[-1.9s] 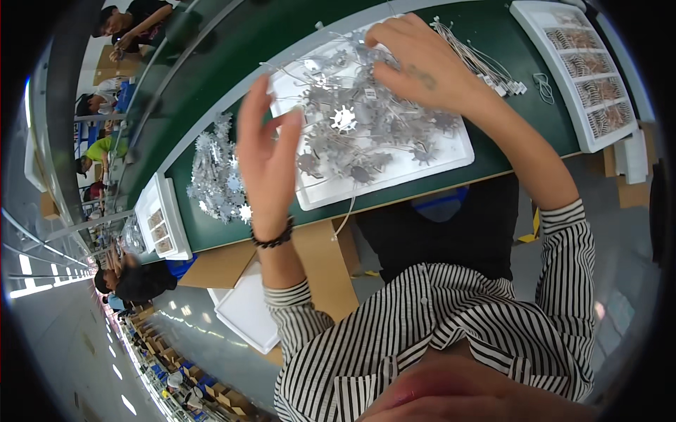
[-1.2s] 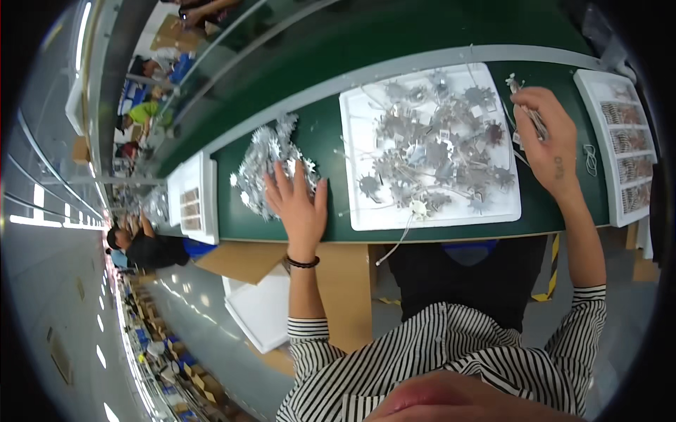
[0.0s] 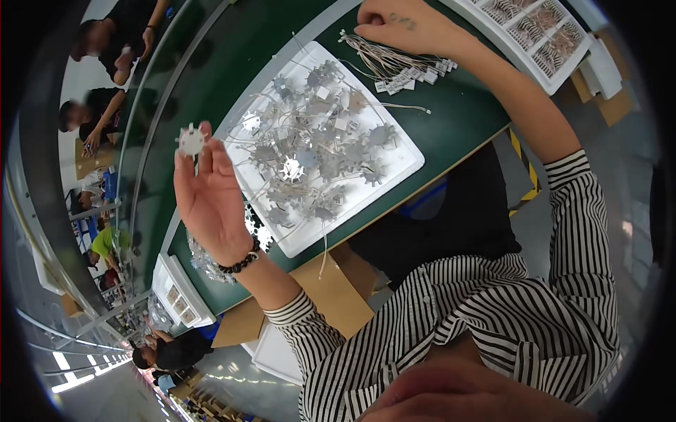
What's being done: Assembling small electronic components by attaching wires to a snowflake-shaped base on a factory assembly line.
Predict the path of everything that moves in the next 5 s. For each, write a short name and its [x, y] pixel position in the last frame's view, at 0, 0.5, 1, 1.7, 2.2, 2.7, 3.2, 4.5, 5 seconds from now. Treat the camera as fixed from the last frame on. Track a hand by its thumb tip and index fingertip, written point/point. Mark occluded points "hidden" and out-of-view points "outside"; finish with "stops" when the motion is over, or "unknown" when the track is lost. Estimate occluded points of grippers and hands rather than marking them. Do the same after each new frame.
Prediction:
silver snowflake-shaped base: [191, 140] [216, 124] [212, 134] [225, 127] [240, 152] hidden hidden hidden hidden
white wire with connector: hidden hidden [224, 127] [294, 143] [238, 148] [193, 187] hidden hidden hidden
silver snowflake-shaped base: hidden hidden hidden hidden hidden hidden hidden [251, 275] [175, 186]
left hand: [176, 165]/[188, 144] [196, 147]/[203, 124] [212, 146]/[201, 130] [225, 142]/[211, 125] [227, 152]/[224, 140] [175, 205]/[175, 192] [228, 230]/[223, 227] [258, 277]/[240, 271] [175, 197]/[163, 184]
right hand: [362, 23]/[367, 23] [374, 19]/[378, 27] [234, 138]/[248, 142] [220, 139]/[238, 153] [237, 161]/[261, 161] [201, 191]/[216, 184] [257, 150]/[244, 130] [369, 53]/[373, 47] [349, 53]/[355, 48]

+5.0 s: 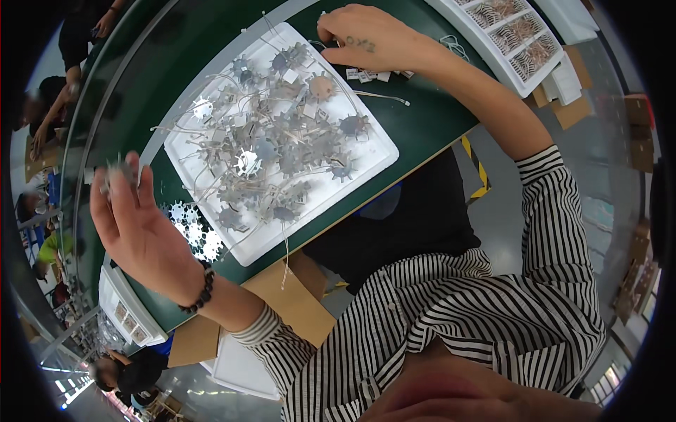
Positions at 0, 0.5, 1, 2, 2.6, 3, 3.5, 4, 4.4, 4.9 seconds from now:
silver snowflake-shaped base: [119, 176] [154, 125] [174, 121] [195, 110] [187, 110] [185, 110] [234, 89] hidden hidden hidden
white wire with connector: hidden hidden [326, 28] hidden [211, 110] [200, 123] [177, 108] hidden hidden hidden
left hand: [119, 189]/[106, 174] [148, 137]/[140, 120] [167, 133]/[164, 113] [199, 123]/[182, 105] [198, 123]/[179, 111] [185, 124]/[179, 104] [138, 144]/[146, 105] [141, 226]/[132, 219] [207, 242]/[184, 236] [124, 241]/[128, 218]

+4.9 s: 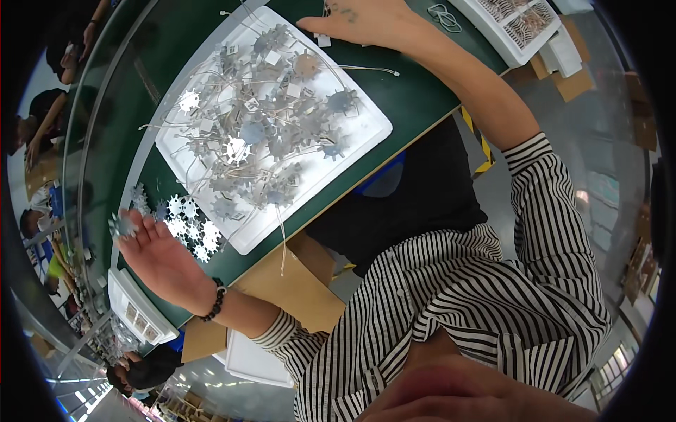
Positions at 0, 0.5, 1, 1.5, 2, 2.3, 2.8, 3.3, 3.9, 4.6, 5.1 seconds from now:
silver snowflake-shaped base: [122, 226] [122, 111] [155, 106] [158, 103] [168, 102] [173, 101] [184, 97] [189, 73] hidden hidden hidden
bunch of white wires: hidden [321, 12] [195, 24] [179, 63] [191, 94] [194, 123] [208, 118] hidden hidden [208, 82] [203, 67]
left hand: [123, 243]/[125, 219] [107, 129]/[129, 96] [146, 116]/[162, 90] [158, 113]/[163, 94] [173, 111]/[164, 91] [182, 112]/[167, 95] [188, 111]/[167, 92] [195, 105]/[191, 83] [170, 122]/[168, 111] [212, 131]/[198, 103] [189, 132]/[165, 106]
right hand: [344, 14]/[343, 14] [298, 3]/[312, 15] [220, 26]/[228, 39] [187, 72]/[199, 76] [202, 95]/[200, 91] [201, 105]/[198, 104] [219, 103]/[207, 100] [237, 43]/[241, 45] [212, 67]/[206, 63] [194, 93]/[203, 101] [196, 90]/[200, 96]

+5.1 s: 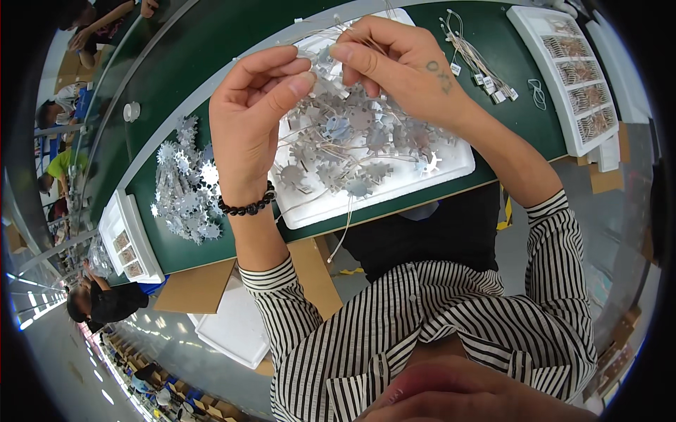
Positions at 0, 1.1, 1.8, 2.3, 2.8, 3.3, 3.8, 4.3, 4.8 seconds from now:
bunch of white wires: [354, 37] [243, 68] [303, 45] hidden hidden hidden hidden hidden hidden
silver snowflake-shaped base: hidden hidden [203, 144] [279, 60] [280, 64] [275, 66] [277, 73] [310, 78] [291, 83]
white wire with connector: hidden hidden hidden [321, 47] [325, 62] [322, 69] [319, 75] [324, 83] [264, 99]
left hand: [308, 88]/[292, 49] [163, 120]/[150, 105] [218, 149]/[202, 134] [238, 73]/[282, 37] [257, 82]/[274, 43] [251, 78]/[263, 46] [259, 89]/[267, 48] [289, 98]/[294, 64] [267, 105]/[265, 87]
right hand: [339, 53]/[334, 60] [250, 82]/[265, 82] [327, 59]/[332, 61] [341, 64]/[342, 64] [339, 78]/[344, 79] unknown

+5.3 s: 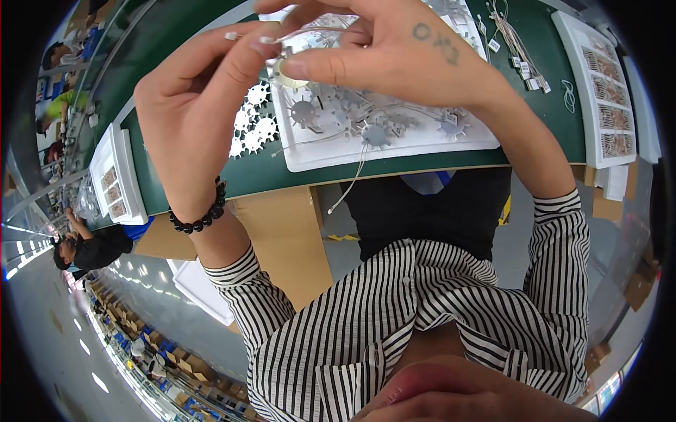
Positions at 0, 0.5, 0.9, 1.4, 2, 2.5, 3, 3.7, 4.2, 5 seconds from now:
silver snowflake-shaped base: hidden [240, 82] [237, 82] [239, 83] [241, 85] [241, 85] [245, 90] [262, 91] [281, 98] [308, 124]
white wire with connector: hidden hidden hidden hidden [277, 83] [277, 85] [280, 77] [289, 78] [302, 81] [274, 119]
left hand: [242, 35]/[244, 18] [221, 64]/[213, 61] [236, 94]/[225, 84] [254, 71]/[240, 59] [231, 101]/[214, 77] [237, 112]/[210, 89] [238, 115]/[213, 92] [255, 114]/[228, 95] [287, 115]/[257, 102] [242, 112]/[249, 137]
right hand: [282, 65]/[280, 48] [297, 47]/[305, 34] [323, 7]/[331, 27] [326, 15]/[334, 27] [318, 91]/[314, 89] [318, 98]/[312, 100] [316, 92]/[310, 92] [329, 86]/[321, 87] [333, 95]/[330, 100] [301, 129]/[311, 100]

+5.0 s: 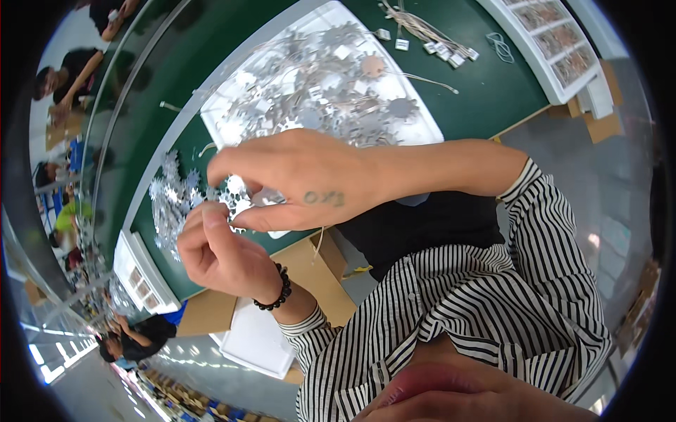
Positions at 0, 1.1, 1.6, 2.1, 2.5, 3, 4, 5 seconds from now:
silver snowflake-shaped base: [268, 198] [313, 143] [313, 143] hidden hidden hidden hidden hidden
silver snowflake-shaped base: hidden [224, 201] [210, 186] [234, 195] [236, 199] [256, 201] [282, 200] hidden
white wire with connector: hidden hidden hidden [248, 197] [245, 206] [267, 199] [270, 198] hidden
left hand: [211, 213]/[222, 230] [233, 210]/[218, 203] [227, 187]/[212, 179] [241, 213]/[208, 199] [246, 213]/[213, 204] [262, 209]/[236, 194] [268, 211]/[258, 205] [194, 182]/[181, 169]
right hand: [258, 210]/[254, 187] [296, 59]/[292, 55] outside [276, 195]/[256, 203] [272, 196]/[254, 204] [291, 203]/[288, 201] [299, 212]/[276, 195] [410, 36]/[407, 22]

